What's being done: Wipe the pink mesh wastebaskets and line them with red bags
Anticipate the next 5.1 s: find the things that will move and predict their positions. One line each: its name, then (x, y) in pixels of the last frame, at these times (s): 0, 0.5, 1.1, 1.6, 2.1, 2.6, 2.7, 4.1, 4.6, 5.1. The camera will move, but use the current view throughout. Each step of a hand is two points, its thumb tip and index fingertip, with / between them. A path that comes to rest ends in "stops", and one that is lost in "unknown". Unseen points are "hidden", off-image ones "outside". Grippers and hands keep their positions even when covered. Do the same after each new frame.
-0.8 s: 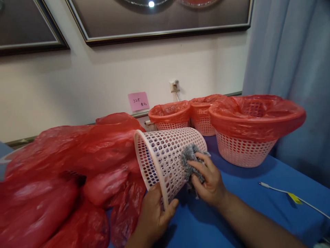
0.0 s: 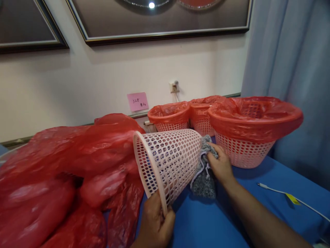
gray cleaning cloth: (205, 169) (201, 176) (199, 178) (195, 183) (185, 180) (202, 174) (200, 174) (187, 174) (187, 180) (188, 170)
left hand: (169, 208)/(179, 189) (171, 214)/(186, 188) (173, 213)/(186, 187) (174, 210)/(185, 186) (173, 210)/(167, 183) (172, 208)/(174, 185) (173, 208)/(177, 184) (173, 216)/(185, 188) (175, 214)/(190, 186) (179, 207)/(175, 179)
right hand: (208, 152)/(204, 144) (204, 155)/(200, 147) (203, 157)/(199, 148) (200, 163)/(196, 153) (190, 195)/(181, 183) (204, 155)/(201, 149) (203, 159)/(199, 152) (193, 186)/(184, 175) (193, 189)/(183, 178) (196, 178)/(189, 167)

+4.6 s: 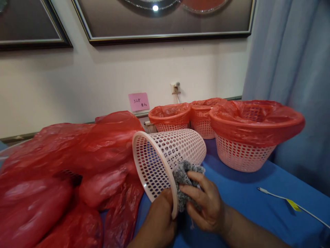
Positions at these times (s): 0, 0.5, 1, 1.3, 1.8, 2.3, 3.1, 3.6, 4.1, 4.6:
gray cleaning cloth: (186, 182) (188, 172) (185, 179) (203, 172) (195, 185) (185, 183) (205, 173) (187, 192) (183, 187) (190, 179)
left hand: (174, 217)/(189, 189) (178, 209)/(174, 181) unknown
right hand: (192, 192)/(182, 180) (196, 180)/(188, 169) (192, 186)/(184, 175) (206, 155)/(204, 149) (199, 167)/(193, 155) (193, 186)/(184, 175) (208, 153)/(205, 148) (194, 188)/(183, 178) (191, 202)/(179, 192) (187, 204)/(181, 182)

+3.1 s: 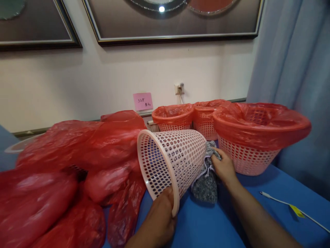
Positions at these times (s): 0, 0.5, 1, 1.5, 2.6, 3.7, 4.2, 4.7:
gray cleaning cloth: (206, 174) (189, 192) (185, 186) (192, 179) (206, 176) (196, 177) (207, 180) (210, 178)
left hand: (171, 217)/(185, 184) (176, 209)/(188, 186) (175, 213)/(167, 182) (185, 213)/(194, 199) (182, 216)/(190, 193) (177, 220)/(195, 191) (178, 213)/(197, 189) (182, 220)/(192, 193)
right hand: (210, 154)/(207, 149) (195, 188)/(186, 177) (192, 201)/(181, 190) (188, 203)/(184, 181) (208, 158)/(207, 149) (199, 182)/(194, 167) (208, 162)/(207, 152) (209, 156)/(208, 149)

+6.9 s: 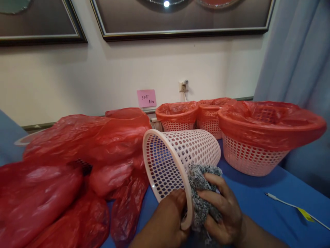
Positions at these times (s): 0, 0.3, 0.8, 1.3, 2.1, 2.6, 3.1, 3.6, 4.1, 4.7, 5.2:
pink mesh wastebasket: (178, 162) (179, 162) (182, 162) (184, 159) (182, 159) (184, 158) (178, 162) (175, 164) (176, 164) (177, 165) (178, 163)
gray cleaning cloth: (203, 193) (192, 193) (185, 203) (188, 178) (192, 174) (185, 179) (197, 173) (204, 168) (199, 173) (190, 185) (209, 167)
right hand: (208, 210)/(199, 195) (201, 210)/(189, 197) (195, 215)/(183, 206) (190, 170)/(190, 151) (188, 181)/(188, 162) (188, 194)/(175, 183) (202, 177)/(194, 161) (208, 165)/(204, 149) (204, 168)/(198, 152) (198, 212)/(182, 200) (212, 160)/(209, 146)

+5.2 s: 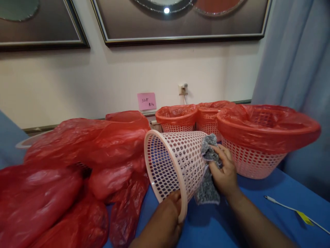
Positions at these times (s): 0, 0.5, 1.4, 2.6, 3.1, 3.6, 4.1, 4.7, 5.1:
gray cleaning cloth: (208, 170) (185, 186) (193, 184) (200, 179) (210, 171) (189, 190) (214, 167) (210, 171) (197, 172)
left hand: (188, 216)/(202, 190) (187, 224)/(183, 186) (191, 212)/(198, 190) (192, 213)/(200, 189) (191, 220)/(197, 190) (186, 220)/(187, 186) (192, 220)/(197, 189) (190, 213)/(199, 185) (188, 212)/(199, 190)
right hand: (212, 163)/(208, 149) (195, 214)/(178, 199) (200, 193)/(195, 174) (205, 176)/(200, 159) (213, 161)/(209, 150) (200, 211)/(185, 200) (215, 156)/(212, 147) (213, 164)/(210, 153) (201, 187)/(195, 172)

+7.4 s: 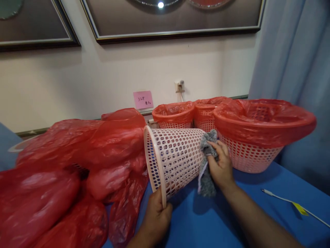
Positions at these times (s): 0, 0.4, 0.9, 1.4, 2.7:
pink mesh wastebasket: (175, 158) (178, 157) (174, 157) (178, 159) (171, 165)
gray cleaning cloth: (207, 163) (188, 176) (193, 174) (176, 183) (186, 181)
left hand: (174, 206)/(183, 181) (173, 203)/(184, 186) (169, 172)/(170, 159) (165, 196)/(173, 180) (192, 214)/(194, 183)
right hand: (209, 156)/(206, 144) (195, 177)/(185, 164) (198, 174)/(188, 163) (183, 188)/(172, 177) (196, 196)/(184, 184)

